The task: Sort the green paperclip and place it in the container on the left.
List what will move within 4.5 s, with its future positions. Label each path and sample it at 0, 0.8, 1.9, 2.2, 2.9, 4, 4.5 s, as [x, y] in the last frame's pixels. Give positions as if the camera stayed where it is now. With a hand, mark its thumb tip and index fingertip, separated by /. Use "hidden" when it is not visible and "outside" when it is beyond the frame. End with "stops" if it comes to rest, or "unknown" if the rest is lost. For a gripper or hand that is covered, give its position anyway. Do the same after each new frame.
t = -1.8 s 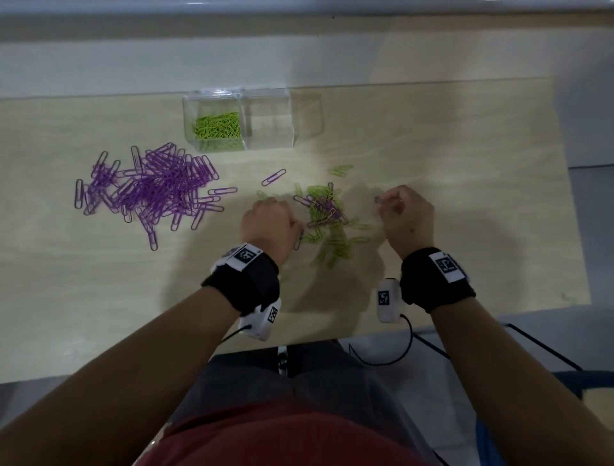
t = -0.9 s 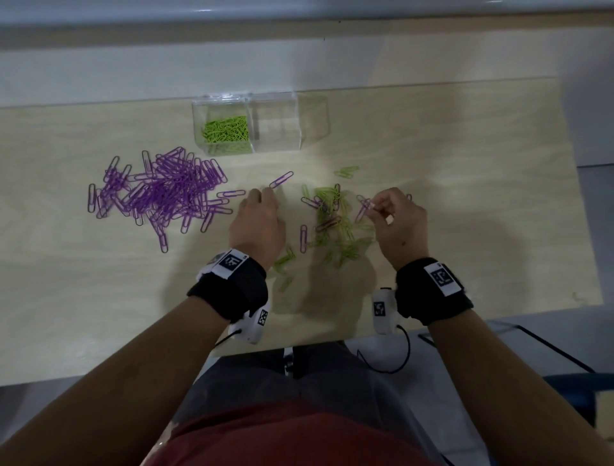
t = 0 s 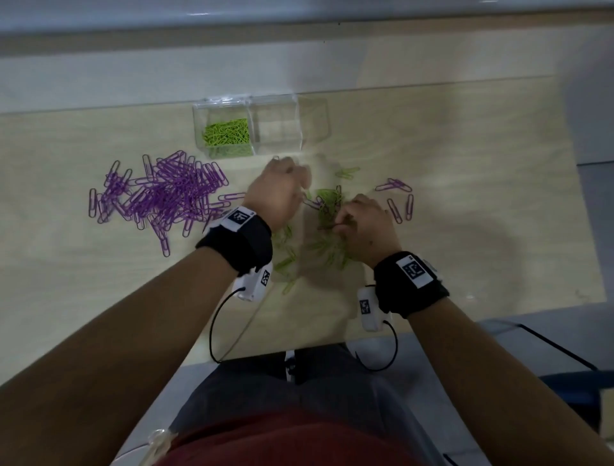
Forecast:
bunch of green paperclips: [326, 231] [326, 231] [326, 231] [326, 231] [336, 234] [329, 244] [289, 232]
small bunch of purple paperclips: hidden hidden [278, 175] [264, 170] stops
left hand: [299, 194]/[302, 186] [271, 177]/[271, 175] [268, 172]/[262, 175] [311, 194]/[313, 183] [316, 202]/[313, 200] [271, 288]/[245, 215] [288, 265]/[269, 207]
right hand: [335, 228]/[339, 227] [363, 209]/[362, 210] [347, 204]/[351, 203] [359, 221]/[359, 223] [346, 231]/[348, 230] [347, 266]/[368, 226] [305, 268]/[322, 212]

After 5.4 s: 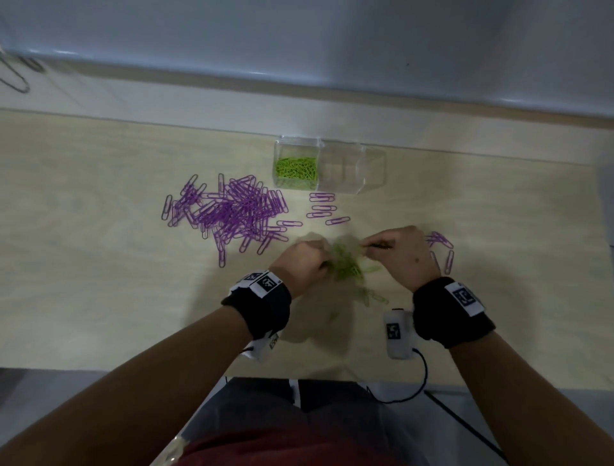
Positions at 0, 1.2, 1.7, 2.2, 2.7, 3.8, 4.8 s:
bunch of green paperclips: [343, 262] [323, 268] [344, 276] [340, 267] [325, 260] [325, 260] [348, 259]
left hand: [326, 266]/[333, 259] [323, 246]/[324, 217] [344, 308]/[327, 262] [326, 272]/[326, 265] [304, 217]/[307, 214] [325, 304]/[315, 248] [333, 264]/[331, 262]
right hand: [363, 249]/[361, 244] [335, 300]/[331, 273] [356, 298]/[355, 269] [353, 272]/[350, 275] [310, 173]/[313, 169] [368, 307]/[381, 267] [362, 263]/[363, 265]

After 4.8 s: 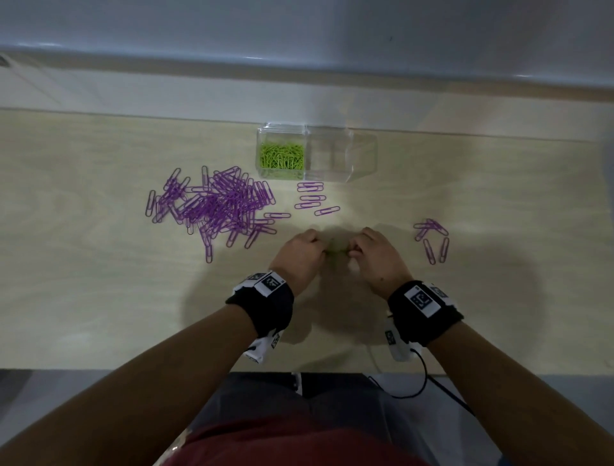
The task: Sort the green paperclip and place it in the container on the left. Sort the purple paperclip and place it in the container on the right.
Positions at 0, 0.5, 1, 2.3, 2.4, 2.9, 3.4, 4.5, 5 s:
bunch of green paperclips: [337, 251] [325, 253] [325, 253] [327, 259] [326, 259] hidden hidden hidden hidden
small bunch of purple paperclips: [433, 236] [433, 236] [433, 236] [433, 236] [433, 236] [433, 236] [433, 236] [386, 232] [362, 223]
small bunch of purple paperclips: [311, 195] [311, 195] [311, 195] [311, 195] [311, 195] [311, 195] [311, 195] [333, 210] [330, 182]
left hand: [322, 256]/[321, 254] [296, 217]/[297, 224] [295, 143]/[290, 145] [310, 253]/[308, 249] [311, 252]/[310, 245] [295, 249]/[306, 230] [272, 143]/[271, 141] [332, 212]/[331, 203] [302, 227]/[316, 210]
right hand: [352, 254]/[354, 256] [303, 156]/[302, 154] [364, 256]/[354, 242] [350, 279]/[341, 269] [347, 273]/[340, 270] [342, 264]/[346, 259] [295, 147]/[291, 148] [397, 236]/[394, 231] [364, 225]/[369, 227]

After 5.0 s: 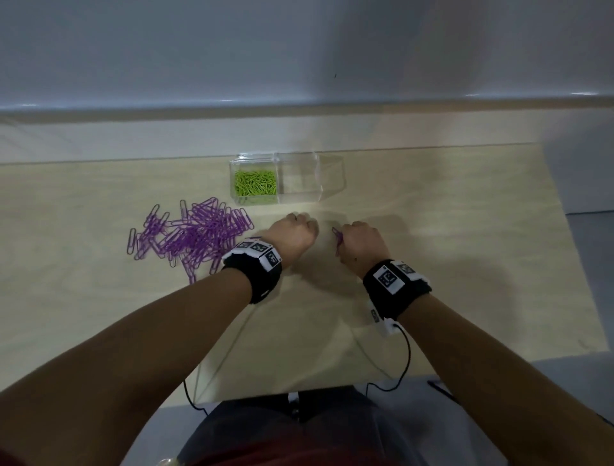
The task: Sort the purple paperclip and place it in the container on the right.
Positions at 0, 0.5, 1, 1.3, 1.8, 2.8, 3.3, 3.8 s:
large bunch of purple paperclips: [200, 233] [200, 233] [200, 233] [200, 233] [209, 229] [230, 229] [202, 216] [224, 254]
small bunch of purple paperclips: [339, 237] [320, 180] [307, 185] [307, 185] [307, 185] hidden hidden hidden
small bunch of purple paperclips: [303, 202] [295, 171] [291, 182] [291, 182] [291, 182] hidden hidden hidden
left hand: [282, 248]/[293, 230] [294, 173]/[293, 172] [305, 239]/[291, 236] [298, 240]/[295, 241] [229, 244]/[196, 228] [262, 223]/[266, 219] [309, 173]/[305, 166] [165, 214]/[149, 194]
right hand: [340, 239]/[345, 240] [320, 183]/[318, 183] [357, 243]/[343, 237] [351, 255]/[353, 253] [312, 271]/[317, 269] [312, 190]/[299, 172] [284, 267]/[282, 247] [259, 279]/[247, 247]

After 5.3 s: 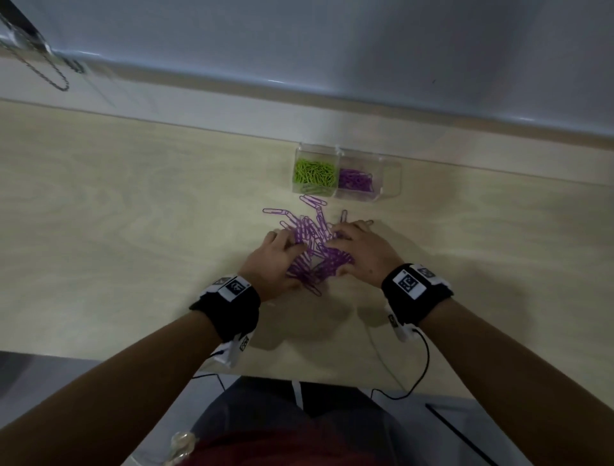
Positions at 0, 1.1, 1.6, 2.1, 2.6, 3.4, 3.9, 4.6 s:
large bunch of purple paperclips: [315, 250] [358, 260] [326, 245] [309, 255] [332, 262] [329, 257] [338, 260] [352, 266]
left hand: [302, 285]/[304, 244] [373, 154]/[371, 152] [324, 195]/[327, 195] [291, 288]/[288, 235] [293, 294]/[295, 226] [314, 254]/[312, 240] [347, 208]/[337, 213] [371, 174]/[362, 170]
right hand: [336, 275]/[328, 242] [387, 182]/[381, 171] [346, 250]/[347, 222] [311, 233]/[308, 206] [362, 286]/[391, 226] [348, 257]/[344, 256] [371, 154]/[370, 149] [354, 235]/[345, 232]

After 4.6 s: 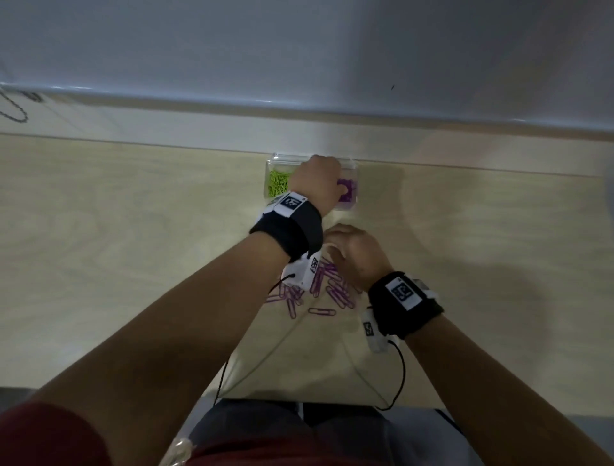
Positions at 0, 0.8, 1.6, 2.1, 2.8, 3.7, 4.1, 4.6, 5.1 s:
large bunch of purple paperclips: [324, 283] [300, 281] [308, 273] [320, 283] [326, 289] [311, 268] [319, 272] [321, 277] [317, 282]
left hand: [343, 185]/[334, 181] [262, 289]/[246, 259] [290, 274]/[289, 270] [286, 270]/[292, 261] [334, 195]/[335, 182] [294, 279]/[287, 261] [286, 274]/[288, 272] [314, 200]/[317, 196] [271, 267]/[270, 252]
right hand: [330, 249]/[321, 245] [333, 296]/[351, 246] [317, 273]/[316, 264] [341, 174]/[346, 163] [372, 240]/[365, 231] [328, 289]/[326, 273] [332, 265]/[330, 261] [347, 190]/[340, 182] [326, 285]/[308, 265]

